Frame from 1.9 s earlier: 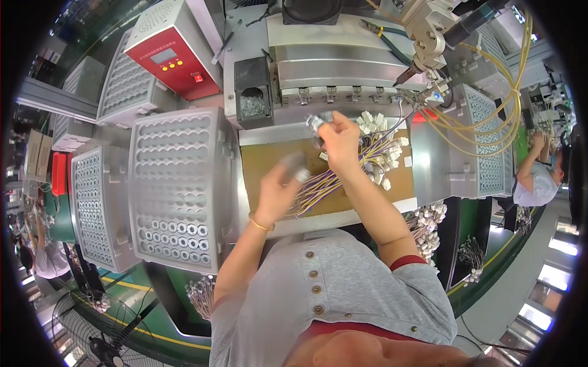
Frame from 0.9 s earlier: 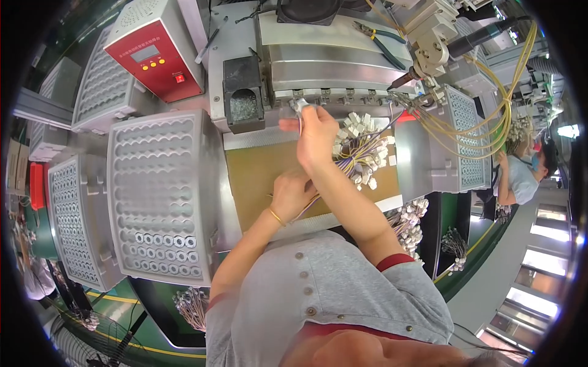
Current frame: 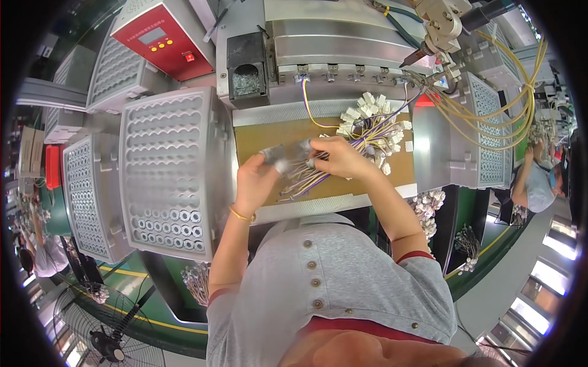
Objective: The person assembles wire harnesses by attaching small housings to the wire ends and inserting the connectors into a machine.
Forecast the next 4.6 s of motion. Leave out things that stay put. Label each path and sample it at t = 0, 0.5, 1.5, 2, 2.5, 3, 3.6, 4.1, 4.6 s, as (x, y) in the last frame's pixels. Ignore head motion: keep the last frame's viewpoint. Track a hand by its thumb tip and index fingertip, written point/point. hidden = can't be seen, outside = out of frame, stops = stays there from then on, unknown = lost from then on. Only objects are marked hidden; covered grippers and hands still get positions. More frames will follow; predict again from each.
yellow and purple wire harness: (320, 156) (309, 162) (331, 153) (323, 154) (353, 133) (339, 107) stops
small round gray housing: hidden hidden hidden hidden hidden hidden hidden (160, 212) (154, 224)
left hand: (280, 165)/(277, 155) (260, 159)/(263, 146) (289, 164)/(286, 142) (290, 157)/(291, 144) (306, 156)/(307, 138) (324, 158)/(324, 155) (327, 171)/(330, 160) (272, 166)/(272, 155) (159, 200)/(152, 197)
right hand: (316, 163)/(313, 154) (310, 166)/(309, 159) (311, 156)/(313, 152) (306, 161)/(310, 158) (334, 111)/(334, 111) (341, 84)/(334, 89) (432, 84)/(439, 78) (418, 118)/(422, 110) (321, 159)/(325, 153)

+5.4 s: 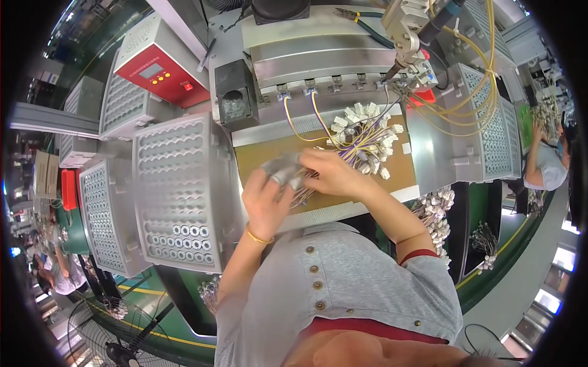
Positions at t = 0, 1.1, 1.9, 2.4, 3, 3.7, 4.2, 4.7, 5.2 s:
yellow and purple wire harness: (312, 173) (324, 167) (356, 135) (346, 126) (343, 121) (342, 113) stops
small round gray housing: (286, 173) (303, 165) (353, 104) (342, 96) (340, 88) stops
small round gray housing: hidden hidden hidden hidden hidden (174, 237) (169, 235) (267, 179) (313, 171)
left hand: (288, 181)/(289, 171) (293, 174)/(294, 161) (320, 178)/(321, 176) (276, 182)/(279, 170) (279, 174)/(277, 161) (281, 185)/(287, 173) (177, 230)/(166, 231) (270, 183)/(266, 164) (300, 184)/(294, 159)
right hand: (303, 176)/(307, 170) (305, 175)/(313, 170) (357, 108)/(358, 114) (345, 100)/(346, 106) (342, 93)/(337, 106) (330, 145)/(327, 139) (328, 154)/(323, 150) (309, 165)/(307, 163) (315, 172)/(320, 169)

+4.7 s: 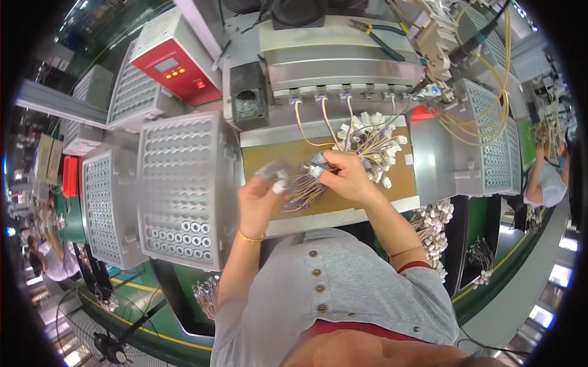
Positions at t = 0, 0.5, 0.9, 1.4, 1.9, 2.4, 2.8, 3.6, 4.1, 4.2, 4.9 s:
yellow and purple wire harness: (323, 171) (340, 171) (345, 170) (351, 174) (352, 174) (343, 171) (387, 138) (374, 117) stops
small round gray housing: (278, 177) (323, 172) (328, 174) (332, 176) (333, 177) (325, 167) (392, 107) hidden hidden hidden hidden
left hand: (277, 184)/(275, 165) (307, 187)/(302, 162) (307, 187)/(303, 164) (308, 185)/(306, 164) (316, 191)/(314, 168) (308, 168)/(314, 157) (328, 181)/(328, 170) (294, 190)/(287, 188) (290, 190)/(284, 171) (285, 189)/(279, 172) (189, 221)/(180, 219)
right hand: (316, 169)/(315, 167) (321, 176)/(326, 174) (326, 176)/(330, 174) (333, 178)/(337, 172) (333, 177)/(338, 175) (329, 175)/(333, 173) (389, 111)/(388, 113) (380, 131)/(382, 137) (321, 168)/(312, 157) (315, 174)/(307, 163) (312, 177)/(312, 172)

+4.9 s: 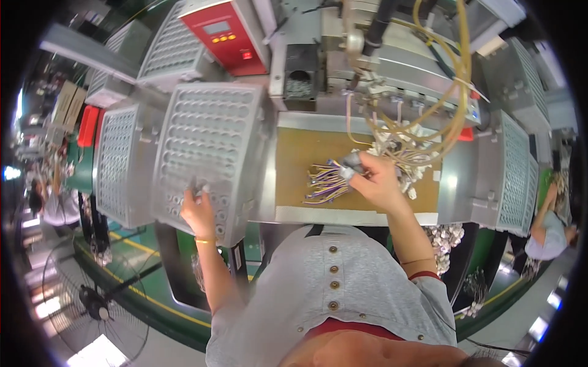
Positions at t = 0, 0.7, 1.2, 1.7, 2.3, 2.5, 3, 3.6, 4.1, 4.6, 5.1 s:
yellow and purple wire harness: (356, 172) (369, 169) (366, 176) (369, 173) (368, 179) (370, 178) (376, 177) (366, 181) (408, 162) (398, 178) (424, 147)
small round gray housing: (199, 194) (341, 166) (347, 175) (346, 169) (352, 177) (352, 177) (355, 178) (353, 179) (435, 150) (397, 168) (444, 121)
left hand: (208, 190)/(199, 185) (330, 178)/(330, 156) (335, 187)/(333, 163) (332, 179)/(332, 159) (336, 187)/(336, 162) (338, 188)/(338, 163) (335, 187)/(334, 164) (336, 176)/(340, 164) (359, 180)/(359, 162) (369, 177)/(371, 162) (354, 188)/(357, 183)
right hand: (348, 171)/(347, 167) (352, 169)/(351, 164) (349, 182)/(350, 173) (350, 171)/(355, 171) (350, 179)/(355, 177) (353, 180)/(357, 177) (358, 183)/(365, 178) (348, 185)/(349, 183) (416, 152)/(417, 145) (385, 172)/(396, 173) (438, 125)/(436, 128)

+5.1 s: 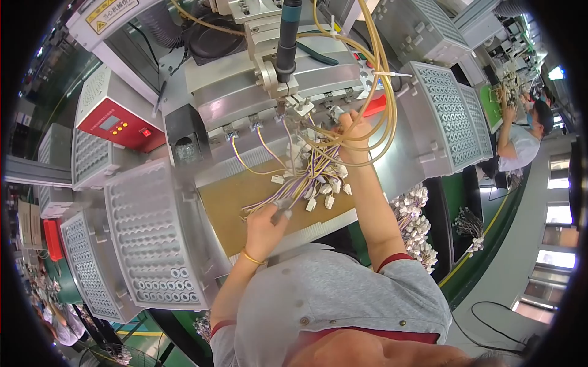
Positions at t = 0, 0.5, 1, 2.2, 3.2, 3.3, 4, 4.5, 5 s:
yellow and purple wire harness: (268, 150) (268, 150) (268, 150) (268, 150) (268, 150) (268, 150) (244, 191) (248, 181) (238, 186)
yellow and purple wire harness: hidden hidden (287, 214) (293, 208) (347, 144) (347, 143) (338, 137) stops
small round gray housing: (173, 272) (173, 272) (161, 274) (269, 218) (354, 110) (354, 110) hidden hidden hidden
left hand: (284, 214)/(284, 208) (240, 233)/(238, 222) (168, 275)/(159, 272) (269, 220)/(264, 202) (276, 218)/(271, 201) (250, 213)/(243, 197) (220, 217)/(219, 208) (236, 198)/(230, 186) (213, 212)/(212, 202)
right hand: (340, 114)/(339, 118) (333, 153)/(331, 150) (279, 218)/(275, 212) (282, 218)/(291, 209) (360, 112)/(359, 120) (361, 111)/(360, 119) (362, 107)/(365, 117) (267, 197)/(259, 192) (261, 202)/(255, 192)

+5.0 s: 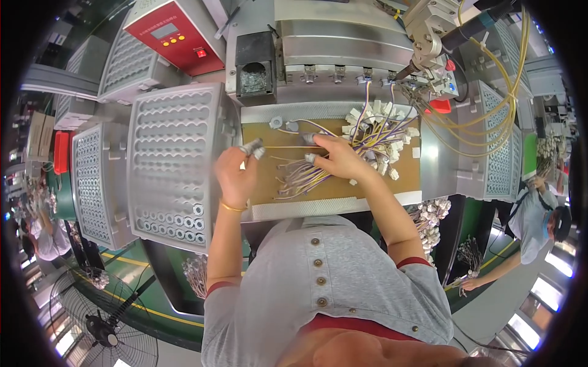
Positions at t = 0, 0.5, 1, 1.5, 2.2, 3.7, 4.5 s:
yellow and purple wire harness: (292, 147) (309, 153) (312, 158) (323, 160) (319, 156) (324, 108) (324, 108)
yellow and purple wire harness: hidden hidden hidden hidden hidden (302, 161) (311, 149)
small round gray housing: (198, 210) (187, 212) (265, 164) (295, 166) (293, 153) (314, 78) (314, 78)
left hand: (256, 153)/(259, 142) (188, 215)/(177, 208) (258, 171)/(256, 151) (287, 174)/(285, 151) (283, 154)/(288, 141) (276, 154)/(274, 148) (211, 172)/(203, 158)
right hand: (310, 158)/(307, 146) (298, 158)/(300, 149) (302, 163)/(301, 158) (304, 164)/(308, 161) (305, 166)/(309, 162) (305, 157)/(301, 146) (303, 155)/(303, 145)

